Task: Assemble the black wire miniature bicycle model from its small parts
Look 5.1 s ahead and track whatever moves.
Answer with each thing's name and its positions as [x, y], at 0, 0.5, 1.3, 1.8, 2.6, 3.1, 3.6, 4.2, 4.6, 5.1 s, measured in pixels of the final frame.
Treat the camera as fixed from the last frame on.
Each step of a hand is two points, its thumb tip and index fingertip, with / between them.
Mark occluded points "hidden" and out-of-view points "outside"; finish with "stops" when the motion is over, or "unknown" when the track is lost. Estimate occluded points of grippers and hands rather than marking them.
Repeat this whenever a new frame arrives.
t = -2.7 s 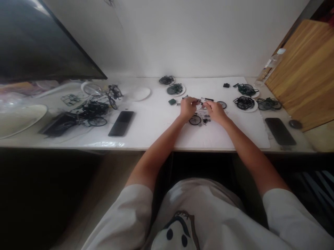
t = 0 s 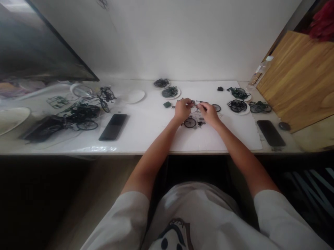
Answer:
small screwdriver: [199, 104] [199, 106] [200, 107] [205, 101] [205, 106] stops
right hand: [198, 105]/[198, 107] [197, 105]/[197, 112] [200, 105]/[199, 111] [204, 98]/[203, 105] [197, 108]/[201, 105] [198, 107]/[201, 106] [198, 107]/[201, 106] [198, 107]/[201, 106] [202, 102]/[203, 103] [202, 102]/[202, 103]

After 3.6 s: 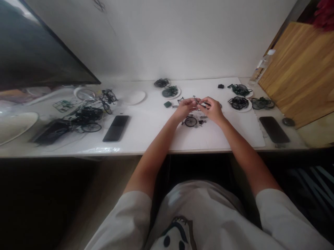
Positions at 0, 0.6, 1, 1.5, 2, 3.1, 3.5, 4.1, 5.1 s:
right hand: [198, 106]/[201, 104] [198, 106]/[201, 104] [201, 100]/[203, 101] [201, 101]/[202, 101] [200, 102]/[202, 103] [198, 102]/[199, 112] stops

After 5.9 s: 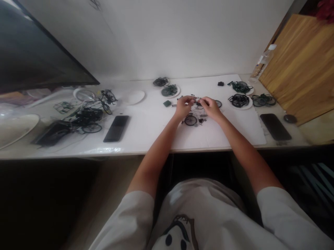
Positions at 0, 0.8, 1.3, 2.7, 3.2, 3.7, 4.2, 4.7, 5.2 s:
black miniature bicycle frame: [178, 101] [178, 101] [178, 101] [178, 101] [182, 101] [195, 98] [193, 93] [199, 99] [202, 100]
small screwdriver: [202, 100] [204, 102] [204, 102] [206, 101] [205, 102] [206, 101] [207, 100] [210, 99] hidden
left hand: [195, 100]/[196, 100] [197, 100]/[197, 103] [199, 101]/[198, 102] [178, 107]/[182, 101] [178, 106]/[183, 105] [187, 99]/[188, 97] [185, 93]/[186, 94] [194, 96]/[194, 98] [197, 101]/[196, 104]
right hand: [199, 99]/[199, 103] [195, 106]/[198, 105] [196, 102]/[198, 103] [199, 102]/[201, 101] [198, 103]/[200, 103] [199, 101]/[200, 99] [199, 100]/[201, 99] [200, 97]/[203, 97] [201, 95]/[205, 99]

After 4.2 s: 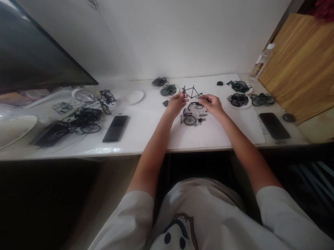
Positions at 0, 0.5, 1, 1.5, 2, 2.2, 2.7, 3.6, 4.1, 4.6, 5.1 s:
black miniature bicycle frame: [192, 92] [197, 98] [200, 99] [199, 100] [199, 100] [199, 100] [197, 100] [195, 101] stops
left hand: [183, 93]/[185, 94] [192, 95]/[193, 98] [196, 100]/[195, 104] [196, 102]/[196, 105] [194, 103]/[198, 99] [193, 102]/[198, 99] [199, 101]/[198, 102] [197, 100]/[195, 103] [195, 101]/[193, 102] [195, 101]/[192, 101] [190, 94]/[191, 98]
right hand: [198, 99]/[200, 98] [199, 96]/[202, 97] [200, 95]/[204, 99] [200, 96]/[205, 100] [199, 98]/[202, 101] [198, 98]/[202, 101] [197, 98]/[200, 102] [196, 102]/[197, 104] [197, 104]/[196, 105] [196, 104]/[194, 103] [197, 101]/[200, 96]

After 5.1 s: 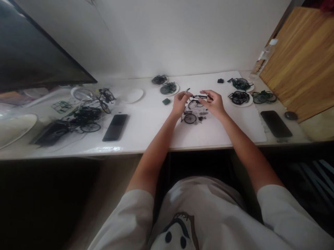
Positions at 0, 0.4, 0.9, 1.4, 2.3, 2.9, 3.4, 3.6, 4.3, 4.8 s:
left hand: [190, 92]/[192, 97] [197, 98]/[196, 100] [197, 99]/[195, 99] [198, 100]/[196, 100] [190, 101]/[196, 103] [189, 100]/[195, 103] unknown
right hand: [198, 99]/[200, 94] [198, 98]/[199, 96] [198, 98]/[199, 97] [198, 100]/[200, 90] [192, 108]/[192, 94] [192, 109]/[192, 95] [192, 109]/[192, 93] [191, 109]/[193, 93] [195, 101]/[198, 101] [196, 99]/[199, 100]

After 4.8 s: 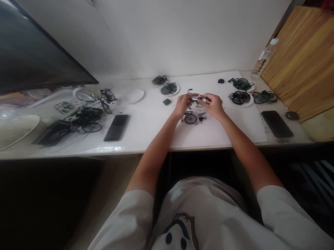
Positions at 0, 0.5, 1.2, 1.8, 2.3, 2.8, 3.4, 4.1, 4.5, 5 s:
black miniature bicycle frame: [194, 99] [194, 98] [194, 93] [190, 90] [192, 91] [192, 91] [193, 91] [198, 94] [202, 96] [202, 97]
small screwdriver: [205, 98] [205, 98] [206, 101] [204, 113] [204, 109] [206, 108] [205, 109] [212, 90] [214, 88] [213, 90]
small black bicycle sprocket part: [201, 119] [201, 119] [201, 119] [201, 119] [202, 115] [202, 114] [202, 114] [208, 94] [209, 99] [207, 101]
left hand: [190, 92]/[197, 96] [192, 92]/[198, 97] [183, 83]/[191, 93] [181, 85]/[187, 93] [182, 85]/[188, 93] [184, 86]/[190, 94] [187, 89]/[190, 95] [203, 102]/[199, 100] [205, 107]/[200, 100] [206, 108]/[202, 101]
right hand: [196, 99]/[199, 100] [198, 99]/[200, 99] [198, 102]/[202, 103] [199, 122]/[200, 118] [199, 115]/[200, 115] [198, 112]/[200, 111] [200, 113]/[203, 113] [207, 86]/[207, 92] [212, 81]/[211, 94] [210, 85]/[211, 94]

